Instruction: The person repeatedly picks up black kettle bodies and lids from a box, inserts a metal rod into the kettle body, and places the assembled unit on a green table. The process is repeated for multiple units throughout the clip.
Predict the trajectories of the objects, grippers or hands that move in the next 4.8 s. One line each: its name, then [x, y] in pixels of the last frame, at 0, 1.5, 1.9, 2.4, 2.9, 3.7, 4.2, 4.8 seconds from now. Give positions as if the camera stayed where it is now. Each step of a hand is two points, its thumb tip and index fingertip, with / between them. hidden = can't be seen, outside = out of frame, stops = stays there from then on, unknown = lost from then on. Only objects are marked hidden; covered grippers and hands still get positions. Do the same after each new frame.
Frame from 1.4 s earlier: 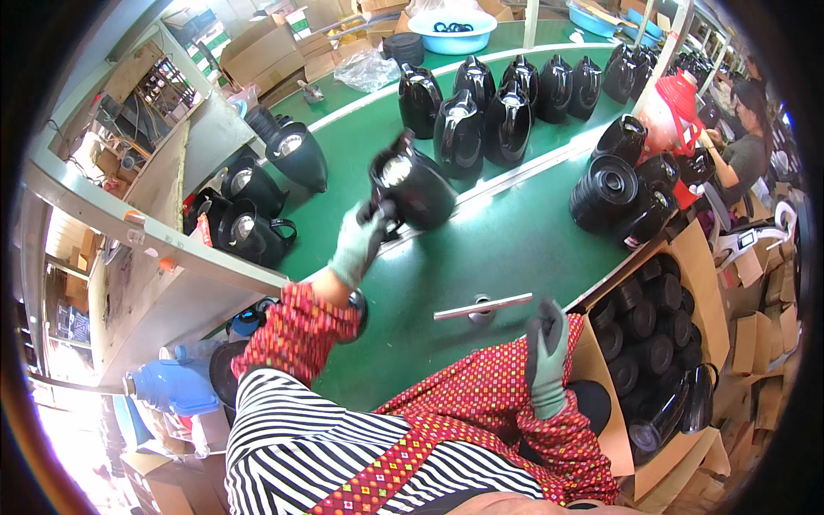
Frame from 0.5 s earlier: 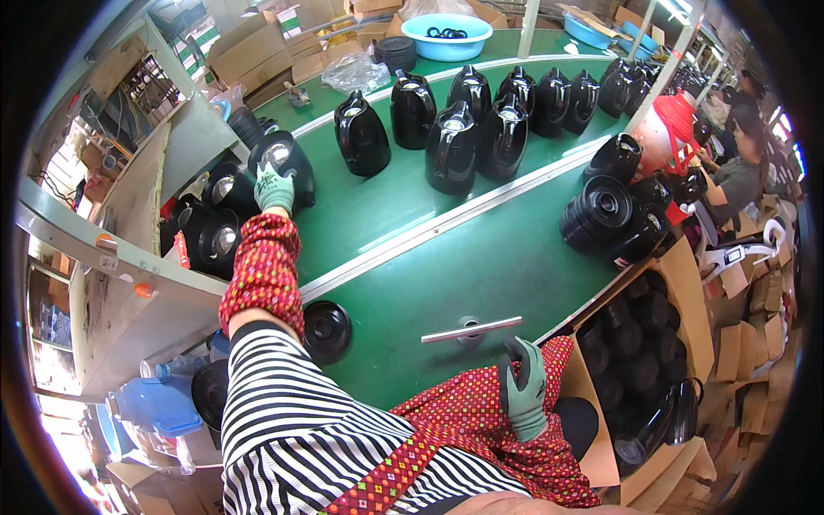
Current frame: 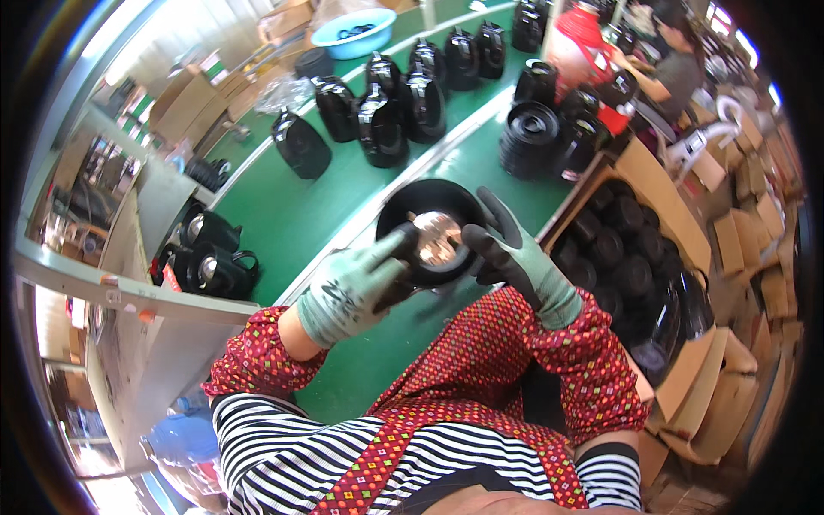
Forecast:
black kettle body: [430, 236] [477, 284] [477, 307] [494, 331] [514, 334] [574, 343] [580, 343] [561, 349]
round black kettle base lid: hidden [580, 247] [593, 299] [593, 303] [569, 338] [587, 349] [595, 348] [585, 350]
left hand: [396, 295]/[398, 269] [467, 299]/[467, 275] [465, 312]/[469, 285] [482, 328]/[496, 302] [465, 342]/[480, 315] [487, 326]/[485, 270] [476, 309]/[473, 262] [502, 338]/[523, 311]
right hand: [468, 237]/[475, 205] [580, 242]/[594, 255] [580, 316]/[595, 292] [585, 326]/[600, 281] [553, 368]/[575, 291] [596, 314]/[559, 294] [620, 313]/[576, 280] [552, 403]/[596, 305]

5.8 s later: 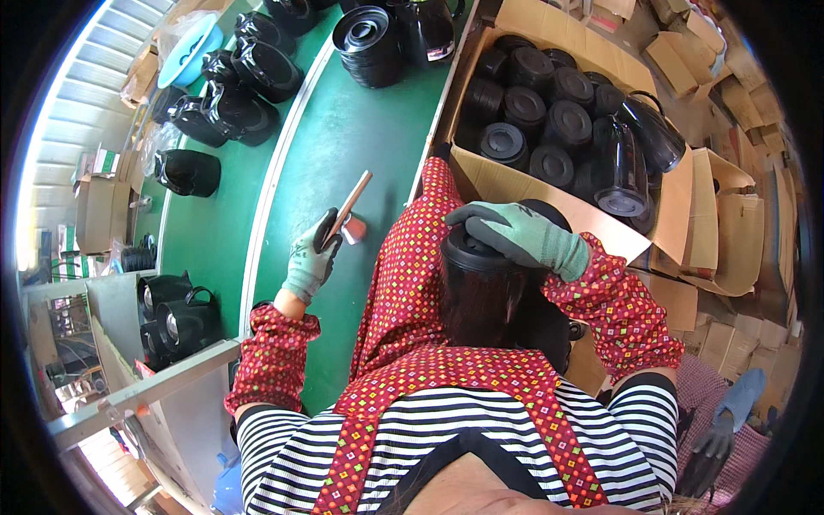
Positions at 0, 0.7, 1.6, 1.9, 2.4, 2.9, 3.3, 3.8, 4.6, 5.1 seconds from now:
black kettle body: [484, 291] hidden [495, 267] [477, 268] [478, 246] [481, 278] [495, 207] [322, 178] [220, 159] [220, 159]
black kettle body: [189, 324] [189, 324] [189, 324] [189, 324] [189, 324] [189, 324] [189, 324] [189, 324] [189, 324] [180, 292]
round black kettle base lid: [484, 245] hidden [488, 275] [474, 274] [475, 242] [484, 249] [531, 149] hidden hidden hidden
metal T-handle wrench: [345, 214] hidden [476, 196] [479, 222] [486, 218] [367, 192] [361, 210] stops
left hand: [338, 242]/[331, 209] [529, 285]/[562, 236] [475, 218]/[485, 170] [450, 237]/[464, 182] [470, 216]/[488, 190] [351, 205]/[347, 195] [395, 275]/[369, 207] [320, 256]/[316, 245] [219, 209]/[184, 225] [203, 291]/[189, 293]
right hand: [469, 227]/[453, 227] [473, 203]/[459, 188] [504, 260]/[492, 209] [492, 262]/[485, 193] [512, 232]/[504, 181] [490, 312]/[492, 240] [557, 144]/[524, 141] [419, 156]/[406, 156] [410, 181]/[403, 173] [384, 193]/[373, 171]

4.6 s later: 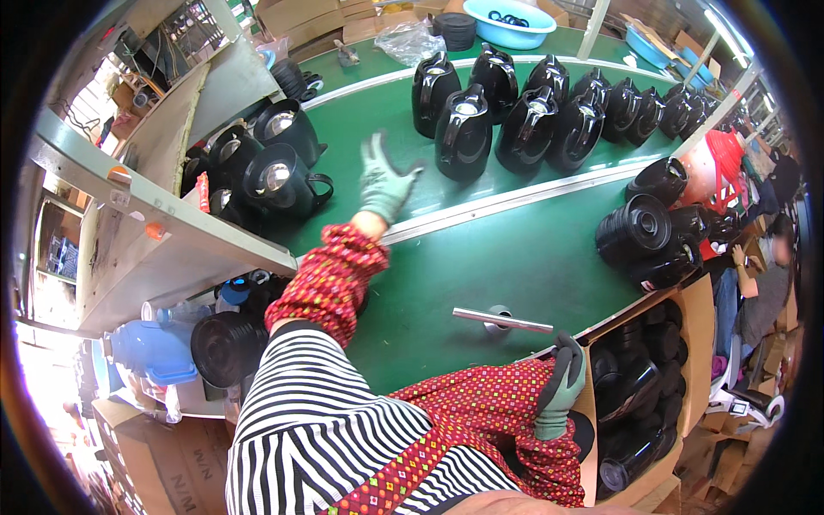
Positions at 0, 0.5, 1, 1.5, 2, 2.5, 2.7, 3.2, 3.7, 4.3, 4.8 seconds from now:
black kettle body: [283, 183] [312, 171] [569, 364] [521, 405] [449, 333] [453, 329] [455, 332] [502, 368] [516, 407] [530, 419] [561, 446]
round black kettle base lid: hidden hidden hidden hidden hidden [614, 348] [635, 349] [595, 426] [574, 466] [568, 471] [596, 492]
left hand: [419, 164]/[380, 131] [328, 195]/[314, 179] [499, 384]/[530, 372] [502, 361]/[526, 345] [480, 354]/[496, 335] [486, 352]/[501, 333] [485, 355]/[500, 333] [478, 378]/[498, 354] [483, 381]/[498, 369] [517, 399]/[532, 357] [526, 410]/[542, 364]
right hand: [564, 350]/[562, 337] [551, 346]/[563, 324] [577, 369]/[576, 333] [568, 426]/[573, 362] [612, 312]/[608, 333] [626, 329]/[623, 338] [639, 333]/[642, 344] [555, 458]/[620, 398] [533, 488]/[600, 433] [598, 479]/[599, 423] [618, 497]/[640, 435]

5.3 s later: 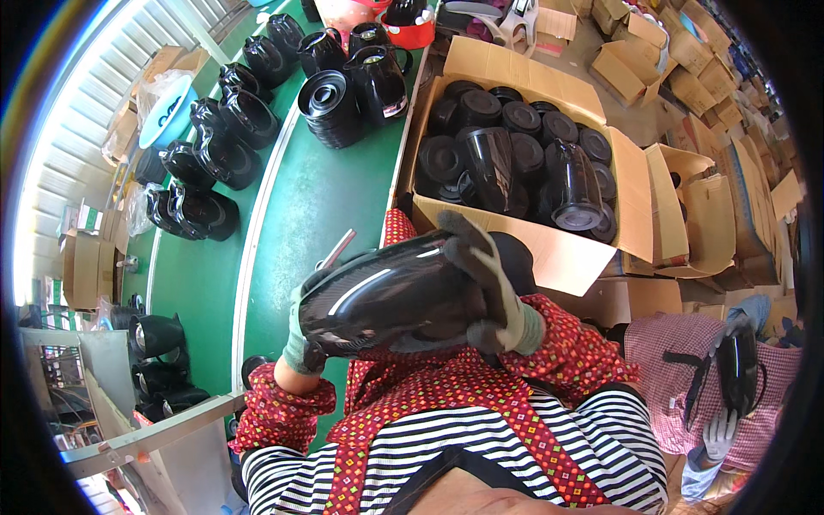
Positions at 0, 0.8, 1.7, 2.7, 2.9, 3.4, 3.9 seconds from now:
black kettle body: [393, 296] [404, 291] [440, 312] [417, 275] [446, 310] [445, 301] [436, 289]
round black kettle base lid: [476, 283] [495, 267] [436, 277] [420, 285] [449, 319] [448, 310] [436, 289]
metal T-handle wrench: [335, 252] [335, 252] [348, 250] [442, 260] [434, 258] [446, 267] [447, 264]
left hand: [351, 310]/[343, 272] [305, 271]/[353, 247] [326, 287]/[325, 251] [515, 313]/[521, 276] [364, 259]/[390, 283] [422, 272]/[434, 229] [433, 247]/[444, 228]
right hand: [488, 310]/[453, 218] [509, 258]/[472, 214] [427, 230]/[410, 213] [437, 266]/[423, 244] [462, 286]/[444, 243] [449, 284]/[445, 230] [462, 274]/[455, 226]

